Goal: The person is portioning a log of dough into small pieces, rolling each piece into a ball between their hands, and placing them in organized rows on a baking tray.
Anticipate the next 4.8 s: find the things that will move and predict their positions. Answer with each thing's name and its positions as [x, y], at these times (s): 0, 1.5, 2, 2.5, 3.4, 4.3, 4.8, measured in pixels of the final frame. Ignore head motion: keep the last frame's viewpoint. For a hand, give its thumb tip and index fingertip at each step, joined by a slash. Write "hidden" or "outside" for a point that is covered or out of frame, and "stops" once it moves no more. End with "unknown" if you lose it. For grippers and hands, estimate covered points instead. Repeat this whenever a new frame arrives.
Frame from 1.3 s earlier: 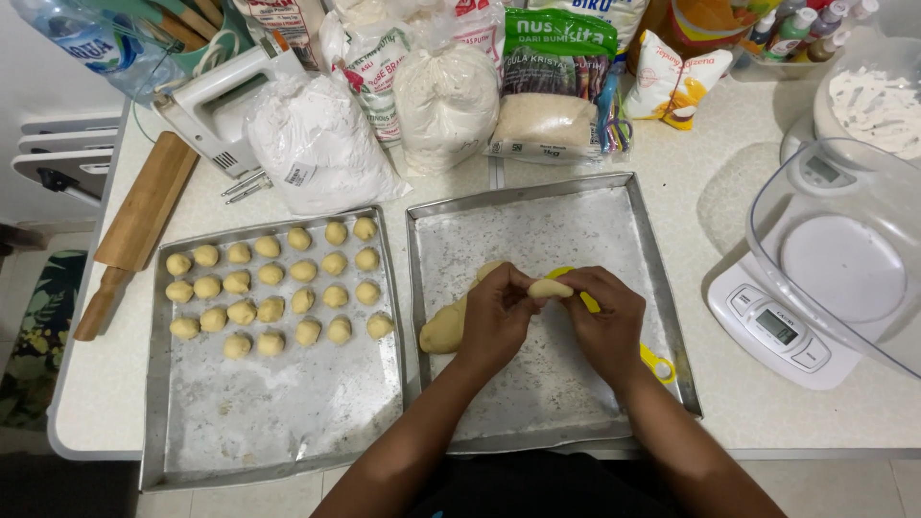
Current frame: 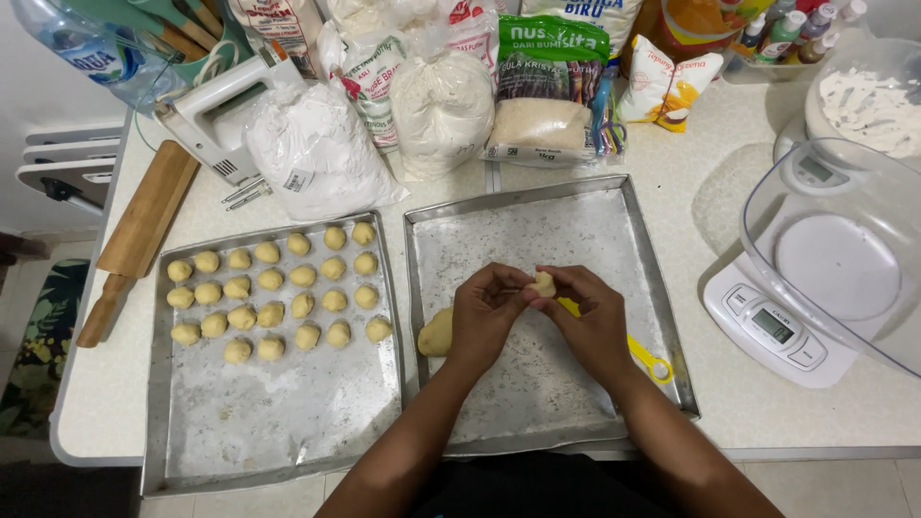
small dough ball: [543, 285] [539, 284] [546, 287] [542, 278] [362, 272] [205, 355] [203, 357]
left hand: [539, 287]/[533, 277] [531, 283]/[530, 258] [537, 290]/[535, 276] [533, 280]/[531, 271] [361, 286]/[347, 273] [187, 362]/[186, 356] [266, 362]/[252, 342]
right hand: [529, 300]/[536, 269] [550, 276]/[550, 267] [549, 289]/[540, 275] [557, 273]/[539, 258] [560, 270]/[552, 241] [561, 272]/[559, 254] [564, 274]/[560, 256]

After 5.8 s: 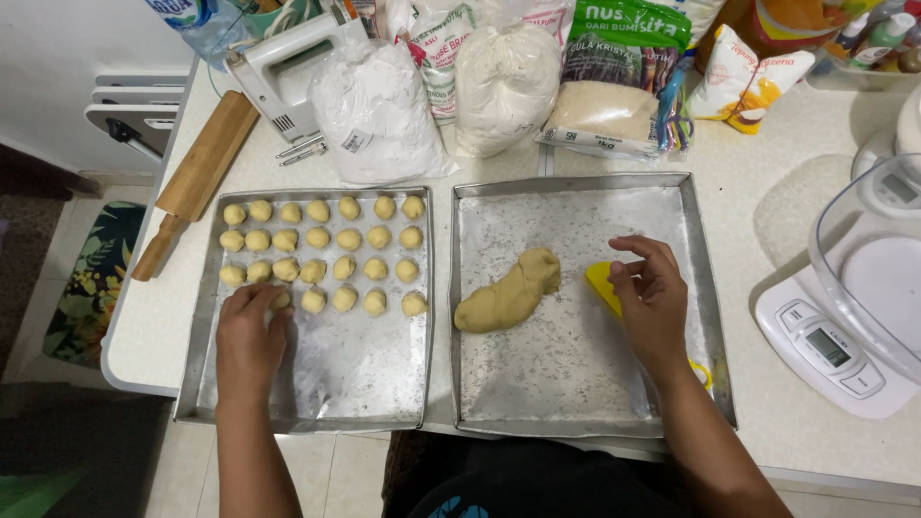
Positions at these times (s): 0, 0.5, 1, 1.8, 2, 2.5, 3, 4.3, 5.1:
log of dough: [509, 295] [509, 295] [509, 295] [541, 275] [505, 294] [513, 290] stops
yellow plastic spatula: [607, 289] [607, 289] [607, 289] [616, 283] [650, 271] [644, 268] [640, 264] [654, 294] [640, 297]
left hand: [289, 310]/[281, 290] [296, 319]/[282, 288] [262, 312]/[247, 290] [568, 285]/[527, 242] [580, 285]/[535, 252] [550, 281]/[562, 256] [578, 280]/[580, 267] [573, 305]/[576, 284] [561, 294]/[582, 279]
right hand: [615, 261]/[613, 244] [617, 261]/[615, 245] [618, 261]/[615, 245] [596, 281]/[613, 260] [641, 259]/[636, 245] [638, 251]/[636, 242] [635, 255]/[637, 236] [652, 253]/[654, 231] [637, 257]/[639, 238]

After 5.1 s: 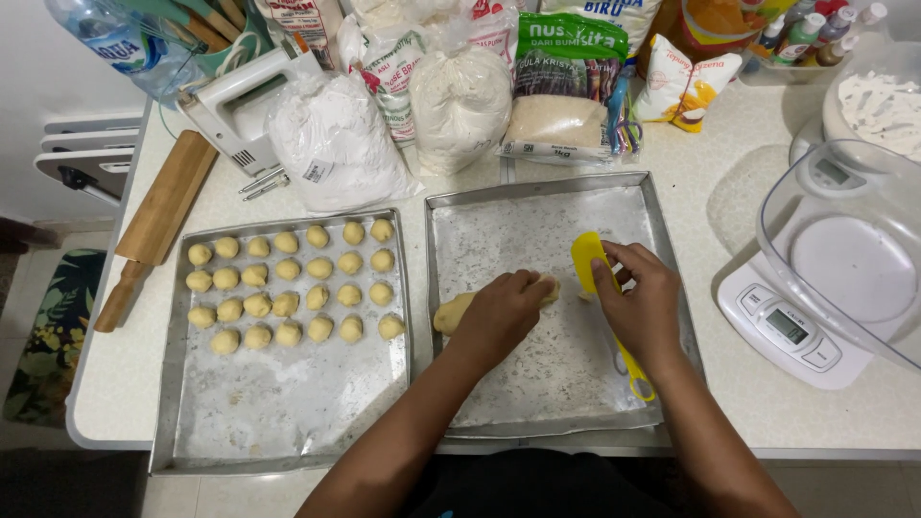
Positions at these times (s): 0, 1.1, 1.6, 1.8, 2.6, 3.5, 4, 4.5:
yellow plastic spatula: [606, 299] [607, 298] [582, 305] [576, 305] [560, 300] [570, 320] [565, 319] [582, 340]
left hand: [533, 303]/[551, 286] [548, 305]/[548, 288] [545, 307]/[545, 291] [546, 307]/[544, 293] [553, 311]/[544, 294] [552, 299]/[537, 291] [549, 300]/[534, 291] [540, 290]/[532, 280]
right hand: [599, 260]/[599, 242] [600, 258]/[601, 242] [572, 282]/[570, 267] [569, 285]/[566, 274] [555, 281]/[548, 276] [557, 288]/[549, 294] [556, 295]/[551, 298] [569, 306]/[561, 301]

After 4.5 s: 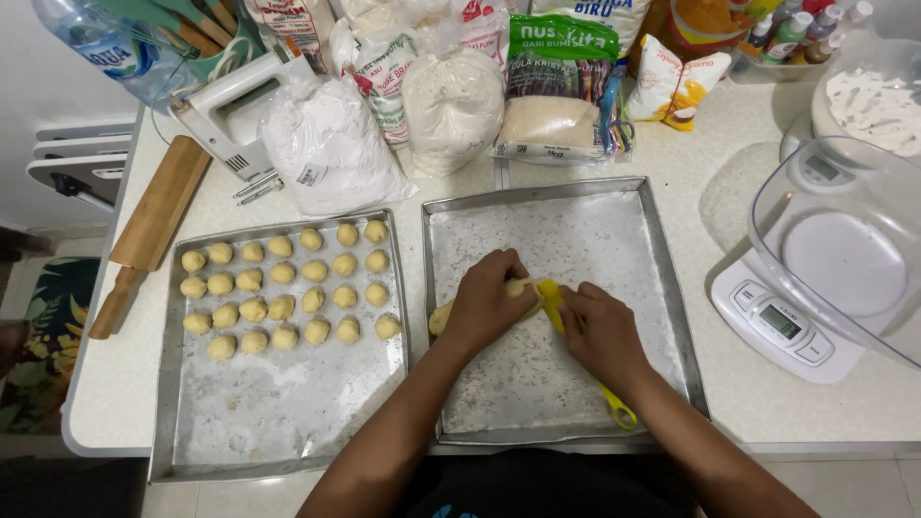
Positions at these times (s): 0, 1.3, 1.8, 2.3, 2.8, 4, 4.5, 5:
yellow plastic spatula: [574, 338] [622, 298] stops
irregular chunk of dough: hidden [683, 238] [767, 250] [856, 263] stops
right hand: [561, 304]/[553, 300] [689, 256]/[685, 222] [840, 238]/[863, 209] [594, 283]/[587, 269] [573, 310]/[570, 299] [882, 256]/[899, 238] [708, 233]/[713, 226] [591, 271]/[583, 262]

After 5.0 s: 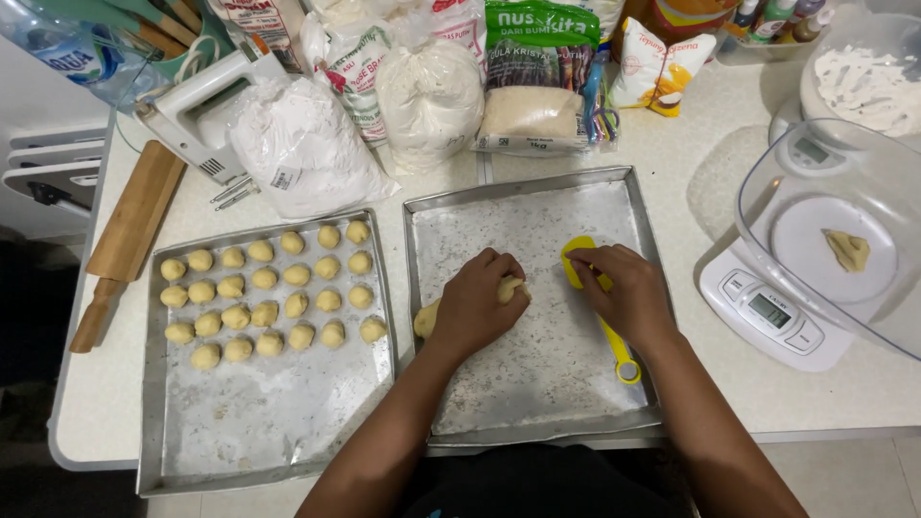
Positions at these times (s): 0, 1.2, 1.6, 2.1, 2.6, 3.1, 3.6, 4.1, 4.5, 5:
irregular chunk of dough: [846, 250] [846, 250] [847, 245] [848, 242] [626, 223] [561, 223] [553, 232] [546, 237] [558, 234] [809, 175]
left hand: [519, 292]/[520, 283] [522, 297]/[520, 284] [530, 312]/[521, 285] [534, 313]/[523, 284] [551, 275]/[532, 234] [525, 241]/[518, 210] [528, 244]/[519, 213] [527, 240]/[523, 214] [528, 241]/[526, 218] [530, 251]/[531, 228]
right hand: [579, 266]/[570, 256] [577, 268]/[568, 257] [806, 201]/[812, 175] [832, 250]/[842, 236] [597, 236]/[606, 206] [544, 239]/[553, 198] [543, 231]/[532, 230] [544, 229]/[528, 229] [550, 231]/[535, 224] [804, 171]/[777, 178]

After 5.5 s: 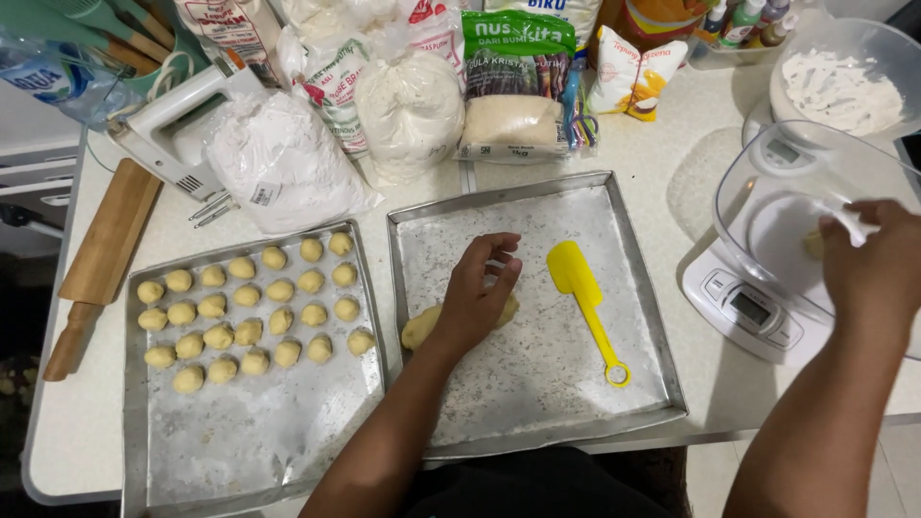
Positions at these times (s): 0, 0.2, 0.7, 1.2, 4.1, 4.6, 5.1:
right hand: [824, 216]/[839, 208] [679, 210]/[674, 194] [581, 246]/[565, 240] [578, 249]/[563, 244] [581, 239]/[568, 235] [576, 238]/[561, 232] [836, 199]/[830, 182]

